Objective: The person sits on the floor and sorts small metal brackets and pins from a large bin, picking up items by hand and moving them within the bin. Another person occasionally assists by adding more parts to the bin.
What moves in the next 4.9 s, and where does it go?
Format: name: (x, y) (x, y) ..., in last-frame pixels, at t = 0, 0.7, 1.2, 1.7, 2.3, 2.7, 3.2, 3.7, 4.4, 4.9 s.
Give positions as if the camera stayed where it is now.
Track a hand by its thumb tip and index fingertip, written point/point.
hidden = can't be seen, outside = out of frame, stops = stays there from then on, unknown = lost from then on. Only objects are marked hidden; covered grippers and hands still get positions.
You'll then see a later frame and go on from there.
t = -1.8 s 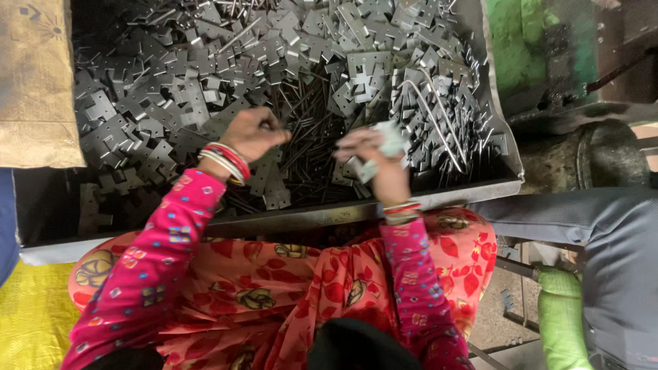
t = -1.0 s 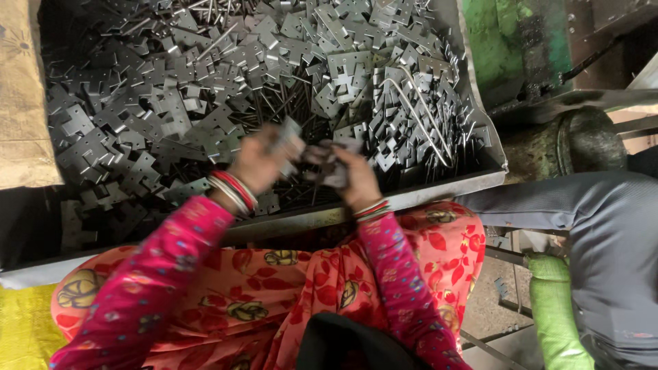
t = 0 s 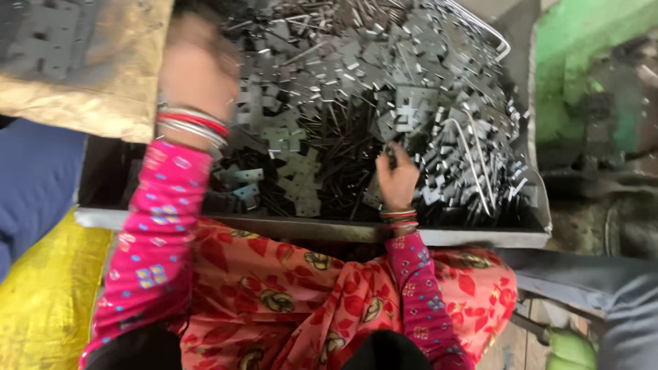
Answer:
grey metal hinge leaf: hidden hidden (306, 88) (347, 153) (90, 9) hidden hidden hidden hidden hidden
grey metal hinge leaf: (391, 156) (339, 175) (400, 156) (354, 151) (95, 11) hidden hidden hidden hidden hidden
grey metal hinge leaf: hidden hidden hidden hidden hidden hidden hidden (353, 142) (334, 113) hidden
grey metal hinge leaf: hidden hidden hidden hidden (382, 169) (410, 171) (350, 184) (392, 180) (339, 115) hidden
left hand: (217, 70)/(195, 53) (310, 151)/(303, 146) (296, 94)/(300, 75) (339, 165)/(336, 150) (94, 23)/outside (313, 159)/(307, 162) (314, 184)/(307, 170) (349, 124)/(355, 144) (309, 139)/(305, 133) (125, 20)/outside
right hand: (385, 154)/(391, 144) (344, 179)/(341, 167) (374, 160)/(378, 157) (364, 159)/(350, 158) (372, 176)/(390, 177) (430, 174)/(412, 159) (353, 198)/(361, 188) (375, 180)/(379, 175) (365, 169)/(368, 166) (371, 179)/(386, 181)

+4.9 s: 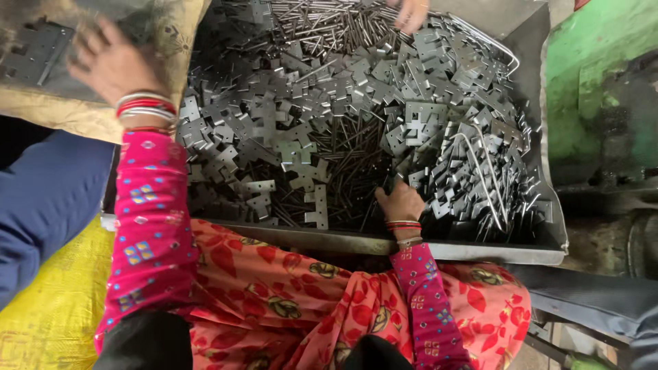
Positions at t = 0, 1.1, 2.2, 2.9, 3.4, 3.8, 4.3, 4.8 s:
grey metal hinge leaf: (317, 208) hidden (365, 166) (106, 34) hidden hidden hidden hidden
grey metal hinge leaf: (391, 184) (353, 187) (373, 165) (122, 42) hidden hidden hidden hidden
grey metal hinge leaf: hidden hidden hidden hidden hidden hidden (326, 148) (369, 159)
grey metal hinge leaf: hidden hidden hidden (451, 195) (452, 169) (408, 179) (366, 175) (391, 190)
left hand: (150, 38)/(101, 13) (328, 192)/(319, 171) (357, 177)/(365, 154) (77, 50)/(71, 31) (303, 146)/(303, 139) (312, 149)/(312, 137) (332, 127)/(331, 121) (367, 174)/(370, 157)
right hand: (379, 188)/(394, 190) (363, 195)/(364, 189) (373, 176)/(368, 166) (446, 191)/(454, 187) (466, 191)/(472, 181) (390, 182)/(390, 166) (359, 180)/(368, 175) (404, 173)/(387, 167)

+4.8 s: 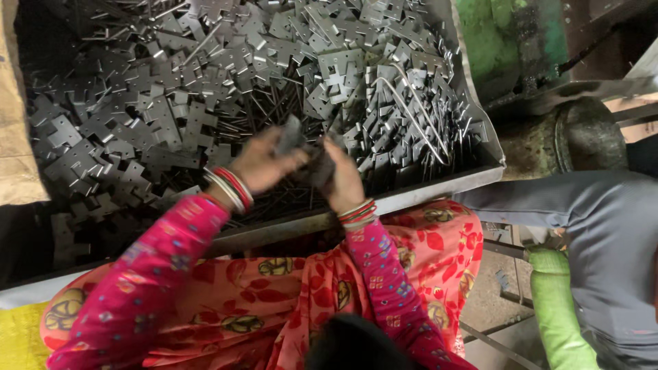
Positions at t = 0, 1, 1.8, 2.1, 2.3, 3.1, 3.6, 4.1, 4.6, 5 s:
grey metal hinge leaf: hidden hidden hidden (238, 111) (227, 92) (117, 35) hidden hidden hidden hidden
grey metal hinge leaf: hidden (340, 130) (295, 158) (279, 162) (339, 145) (122, 29) hidden hidden hidden hidden
grey metal hinge leaf: hidden hidden hidden (224, 171) (224, 171) (224, 171) (224, 171) (235, 156) (248, 139) (222, 87)
grey metal hinge leaf: hidden hidden hidden hidden hidden hidden (379, 133) (364, 128) (306, 160) (305, 158)
left hand: (292, 155)/(291, 135) (41, 59)/outside (244, 150)/(241, 145) (227, 110)/(226, 104) (216, 93)/(219, 81) (112, 94)/(103, 83) outside (243, 174)/(245, 164) (250, 137)/(245, 135) (209, 97)/(203, 78)
right hand: (330, 143)/(313, 141) (333, 133)/(342, 131) (284, 161)/(298, 163) (278, 172)/(290, 168) (320, 144)/(322, 145) (360, 140)/(380, 134) (367, 146)/(389, 130) (393, 144)/(394, 126) (296, 167)/(299, 162) (298, 166)/(306, 159)

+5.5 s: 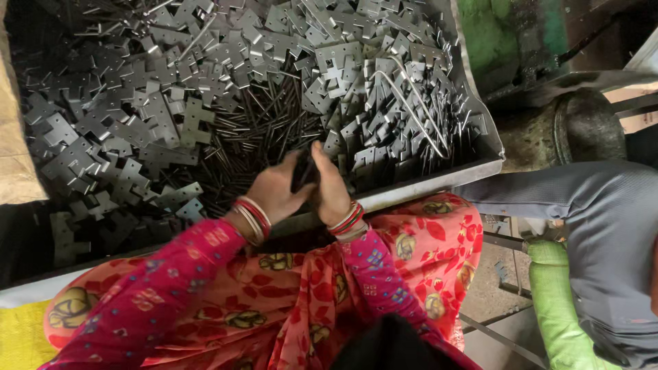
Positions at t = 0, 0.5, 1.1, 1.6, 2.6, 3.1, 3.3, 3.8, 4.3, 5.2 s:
grey metal hinge leaf: (301, 171) (264, 111) (266, 120) (170, 44) hidden hidden hidden hidden hidden hidden
grey metal hinge leaf: (307, 169) (270, 112) (271, 121) (176, 44) hidden hidden hidden hidden hidden hidden
grey metal hinge leaf: hidden hidden hidden hidden (217, 107) (214, 64) (281, 136) (281, 110) (15, 39) hidden
grey metal hinge leaf: hidden (356, 147) (345, 150) (308, 143) (296, 164) (345, 154) (322, 163) (278, 116) (21, 41) hidden
left hand: (303, 176)/(300, 147) (256, 134)/(255, 111) (256, 141)/(256, 118) (158, 104)/(149, 88) (210, 113)/(209, 113) (191, 53)/(210, 51) (290, 138)/(280, 128) (271, 126)/(273, 109) (83, 90)/(63, 66) (190, 123)/(188, 121)
right hand: (318, 146)/(302, 149) (349, 151)/(360, 150) (358, 135)/(337, 134) (300, 144)/(291, 139) (293, 171)/(300, 161) (351, 129)/(341, 130) (329, 138)/(313, 140) (332, 141)/(349, 128) (337, 140)/(361, 130) (349, 133)/(346, 131)

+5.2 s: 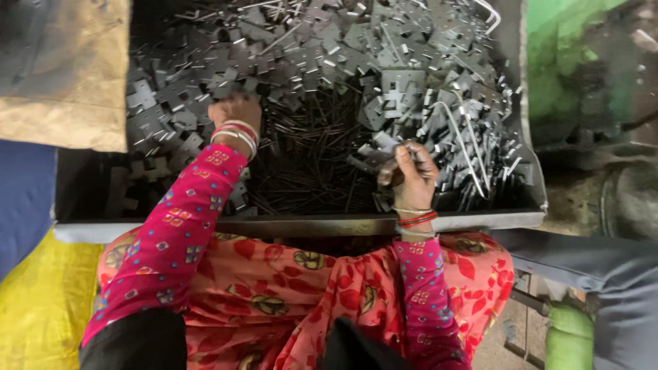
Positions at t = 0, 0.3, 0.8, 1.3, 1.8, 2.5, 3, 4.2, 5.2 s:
grey metal hinge leaf: hidden hidden (295, 91) (294, 85) (331, 121) (332, 109) (341, 132) (330, 150) hidden
grey metal hinge leaf: (376, 153) (393, 136) (346, 148) (352, 160) (383, 176) (356, 105) (355, 154) (367, 175) hidden
thin steel pin: hidden hidden hidden (326, 147) (364, 179) hidden hidden hidden hidden
left hand: (249, 113)/(247, 110) (257, 108)/(251, 107) (290, 82)/(281, 78) (290, 77)/(291, 71) (331, 113)/(332, 115) (311, 111)/(326, 108) (327, 142)/(327, 134) (330, 147)/(327, 140) (181, 53)/(144, 34)
right hand: (401, 151)/(398, 148) (399, 151)/(411, 144) (339, 153)/(341, 141) (340, 161)/(348, 151) (393, 150)/(385, 149) (379, 135)/(348, 141) (377, 148)/(367, 145) (361, 156)/(348, 156) (363, 175)/(369, 152)

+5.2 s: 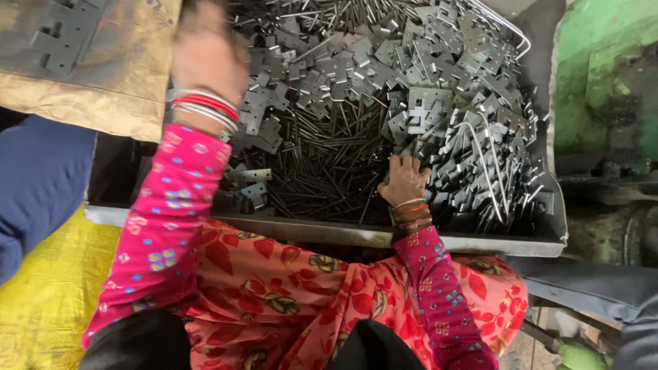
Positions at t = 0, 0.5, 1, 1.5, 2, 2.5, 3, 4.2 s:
grey metal hinge leaf: hidden hidden (289, 129) (332, 81) (349, 113) (346, 106) hidden hidden
grey metal hinge leaf: hidden (400, 181) (446, 183) (333, 189) (411, 177) (349, 109) hidden hidden
grey metal hinge leaf: hidden hidden hidden hidden hidden hidden (261, 134) (294, 105)
left hand: (232, 52)/(202, 32) (283, 129)/(286, 112) (307, 120)/(300, 105) (316, 93)/(323, 69) (345, 102)/(346, 105) (329, 118)/(336, 96) (94, 19)/outside (299, 125)/(294, 90)
right hand: (385, 185)/(393, 163) (399, 181)/(414, 174) (461, 164)/(449, 150) (341, 203)/(338, 189) (419, 157)/(405, 149) (382, 171)/(395, 168) (405, 188)/(418, 187) (469, 178)/(462, 163)

